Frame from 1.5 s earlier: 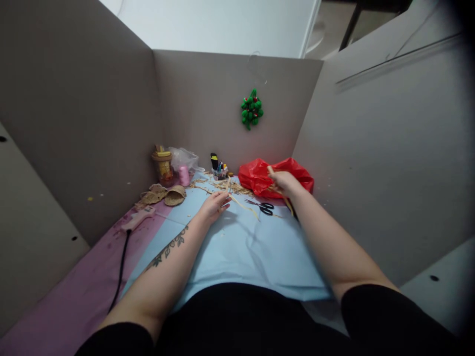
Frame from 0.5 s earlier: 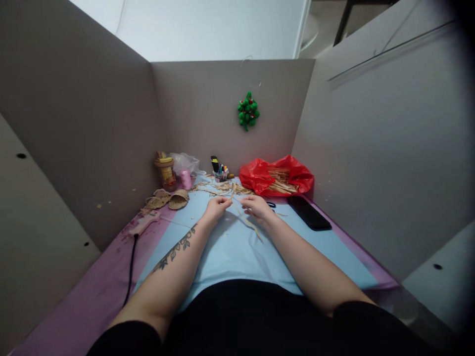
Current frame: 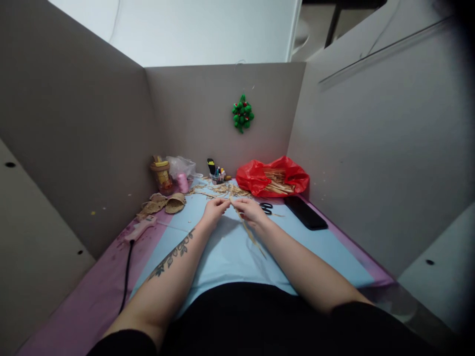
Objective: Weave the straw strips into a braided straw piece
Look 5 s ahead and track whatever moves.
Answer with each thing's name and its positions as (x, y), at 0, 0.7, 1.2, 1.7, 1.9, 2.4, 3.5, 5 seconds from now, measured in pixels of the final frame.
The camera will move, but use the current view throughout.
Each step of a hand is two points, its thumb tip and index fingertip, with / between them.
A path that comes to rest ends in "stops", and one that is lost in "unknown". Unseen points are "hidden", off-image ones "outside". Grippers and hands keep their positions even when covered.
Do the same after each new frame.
long straw strip: (250, 231) (249, 226) (250, 229) (249, 225) (247, 222) (252, 214) (243, 221) (250, 234)
right hand: (231, 203)/(234, 205) (232, 204)/(236, 208) (232, 207)/(235, 209) (235, 205)/(238, 208) (236, 203)/(239, 206) (244, 194)/(247, 197) (231, 208)/(225, 201) (234, 203)/(233, 205)

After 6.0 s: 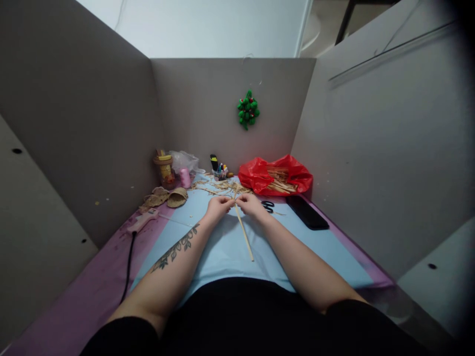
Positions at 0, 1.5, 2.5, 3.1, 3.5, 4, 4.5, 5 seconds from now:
long straw strip: (244, 231) (253, 233) (245, 233) (257, 228) (259, 228) (258, 230) hidden hidden
left hand: (237, 202)/(235, 206) (235, 205)/(234, 207) (246, 216)/(249, 218) (240, 207)/(238, 211) (242, 206)/(236, 209) (238, 205)/(236, 210) (232, 202)/(230, 206) (235, 201)/(233, 207)
right hand: (236, 202)/(237, 204) (236, 205)/(240, 209) (239, 202)/(244, 203) (236, 206)/(239, 207) (236, 205)/(241, 205) (243, 205)/(247, 207) (230, 209)/(228, 213) (233, 203)/(236, 205)

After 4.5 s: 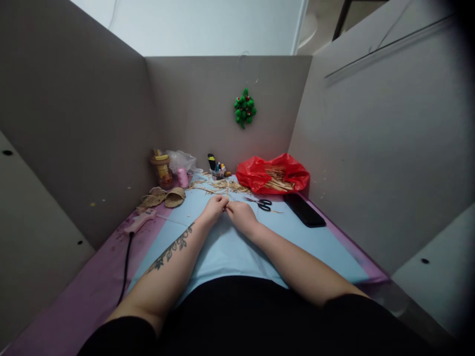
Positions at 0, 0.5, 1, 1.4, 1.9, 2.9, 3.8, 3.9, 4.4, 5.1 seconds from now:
braided straw piece: (228, 201) (231, 200) (232, 200) (235, 201) (238, 200) (232, 200) (225, 199) (226, 199) (231, 202) (233, 201)
right hand: (227, 208)/(226, 212) (230, 202)/(233, 203) (233, 202)/(235, 205) (235, 203)/(235, 206) (237, 203)/(239, 204) (233, 204)/(235, 206) (225, 207)/(224, 212) (230, 200)/(228, 206) (230, 204)/(233, 207) (233, 203)/(236, 207)

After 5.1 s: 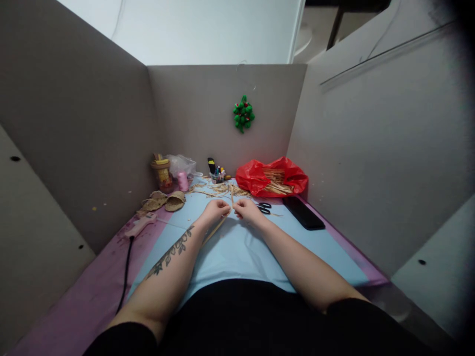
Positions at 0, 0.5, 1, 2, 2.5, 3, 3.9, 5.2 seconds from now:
left hand: (231, 208)/(230, 212) (235, 210)/(236, 215) (236, 213)/(237, 221) (230, 208)/(231, 214) (230, 206)/(230, 212) (230, 205)/(229, 210) (231, 205)/(230, 212) (232, 208)/(232, 209)

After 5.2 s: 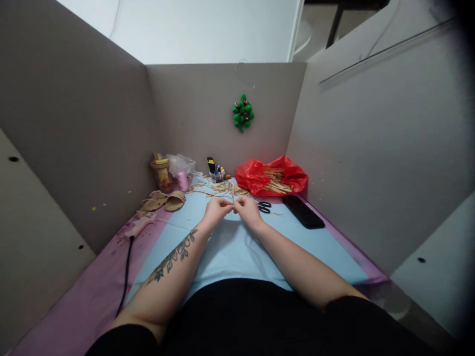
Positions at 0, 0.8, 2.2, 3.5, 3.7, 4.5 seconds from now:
right hand: (235, 203)/(235, 207) (232, 207)/(235, 208) (223, 218)/(220, 220) (231, 207)/(233, 209) stops

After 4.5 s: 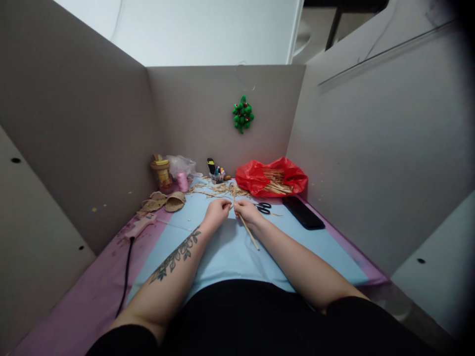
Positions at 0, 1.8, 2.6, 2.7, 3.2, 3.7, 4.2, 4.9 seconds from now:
braided straw piece: (235, 203) (224, 201) (231, 203) (232, 203) (232, 203) (236, 206) (233, 204) (231, 203)
left hand: (230, 207)/(234, 207) (226, 205)/(225, 207) (232, 205)/(230, 208) (232, 205)/(230, 208) (230, 205)/(230, 208) (235, 212)/(235, 218) (230, 204)/(231, 208) (232, 208)/(230, 213)

